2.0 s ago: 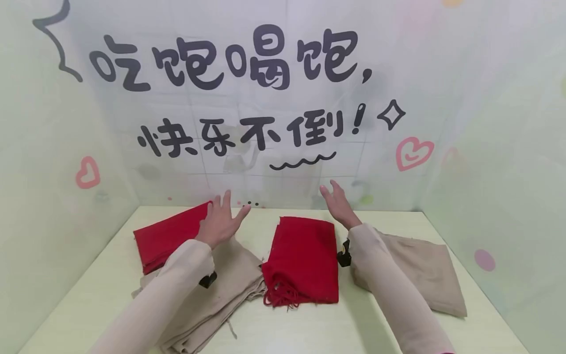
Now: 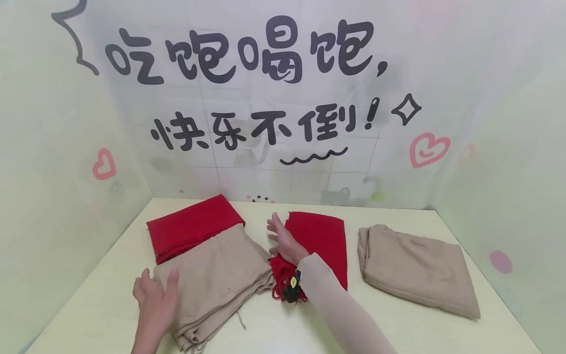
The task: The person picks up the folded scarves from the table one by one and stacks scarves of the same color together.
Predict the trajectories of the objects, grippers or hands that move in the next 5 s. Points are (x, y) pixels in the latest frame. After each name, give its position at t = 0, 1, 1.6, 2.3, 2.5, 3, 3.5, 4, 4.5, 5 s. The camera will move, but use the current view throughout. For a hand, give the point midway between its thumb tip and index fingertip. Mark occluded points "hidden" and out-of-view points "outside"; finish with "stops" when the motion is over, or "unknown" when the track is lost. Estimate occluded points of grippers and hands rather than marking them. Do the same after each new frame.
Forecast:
beige folded scarf with loose fringe: (215, 281) (216, 285) (222, 286) (230, 283) (233, 281) (235, 273) (236, 268) (240, 264) stops
left hand: (151, 268) (161, 279) (170, 274) (184, 270) (187, 264) (193, 253) (195, 248) (198, 246) (200, 248) (192, 247)
right hand: (262, 217) (242, 244) (242, 262) (254, 266) (258, 265) (262, 263) (266, 256) (272, 249) stops

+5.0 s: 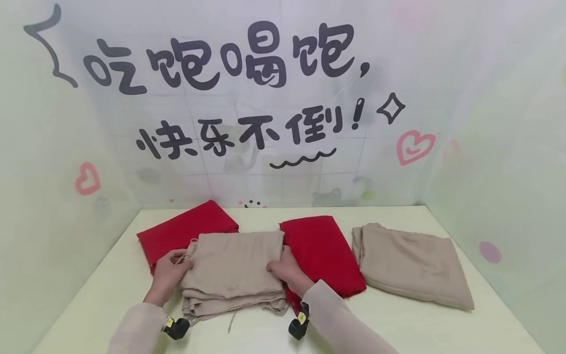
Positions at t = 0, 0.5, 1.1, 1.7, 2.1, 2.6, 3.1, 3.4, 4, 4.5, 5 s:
left hand: (183, 256) (175, 254) (189, 241) (221, 230) (248, 222) (281, 219) (313, 221) (330, 224) (358, 236) (352, 238) (356, 244)
right hand: (266, 257) (272, 249) (285, 238) (308, 233) (325, 232) (349, 236) (379, 240) (402, 246) (430, 256) (445, 259) (430, 264)

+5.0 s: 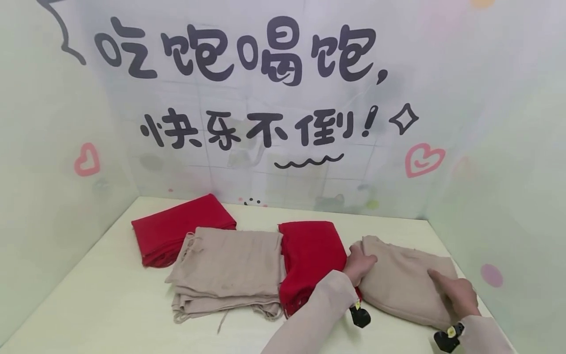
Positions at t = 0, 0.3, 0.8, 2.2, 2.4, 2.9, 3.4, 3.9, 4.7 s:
beige folded scarf: (408, 280) (409, 285) (409, 287) (371, 266) (360, 261) (332, 259) (301, 257) (268, 258) (231, 264)
left hand: (357, 253) (361, 258) (362, 262) (321, 238) (311, 234) (286, 231) (248, 228) (214, 232) (178, 239)
right hand: (430, 280) (432, 282) (433, 282) (392, 251) (382, 247) (356, 242) (330, 239) (300, 236) (265, 238)

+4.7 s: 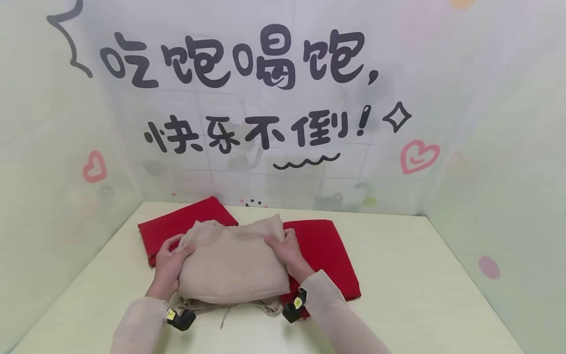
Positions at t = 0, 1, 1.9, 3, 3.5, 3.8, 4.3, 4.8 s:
beige folded scarf: (233, 263) (231, 271) (230, 281) stops
left hand: (181, 239) (184, 258) (182, 264) (173, 260) (182, 248) (193, 243) (223, 225) (253, 216)
right hand: (264, 236) (264, 253) (264, 262) (273, 257) (293, 242) (302, 240) (328, 248) (345, 269)

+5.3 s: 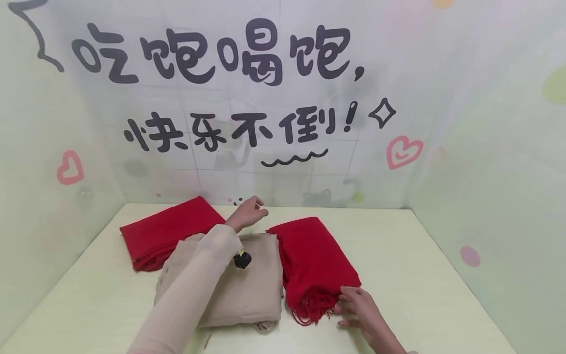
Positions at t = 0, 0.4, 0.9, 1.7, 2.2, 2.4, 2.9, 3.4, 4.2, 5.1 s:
red folded scarf with fringe: (314, 265) (314, 265) (314, 265) (316, 264) (318, 264) (320, 264) (329, 263) (339, 264) (343, 270) (344, 277)
left hand: (257, 208) (271, 206) (280, 212) (286, 230) (292, 231) (294, 236) (299, 236) (299, 236) (300, 261) (299, 284)
right hand: (334, 288) (338, 294) (350, 300) (337, 285) (335, 272) (337, 268) (341, 269) (357, 264) (365, 262) (370, 269)

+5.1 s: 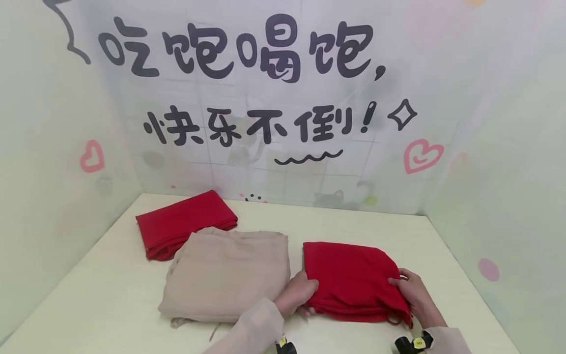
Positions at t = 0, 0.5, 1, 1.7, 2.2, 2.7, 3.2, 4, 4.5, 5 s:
left hand: (307, 285) (307, 276) (303, 278) (297, 259) (256, 247) (197, 243) (149, 245) (121, 239) (138, 236) (147, 237)
right hand: (381, 275) (382, 278) (388, 274) (374, 250) (344, 237) (308, 227) (275, 216) (242, 208) (230, 208) (216, 216)

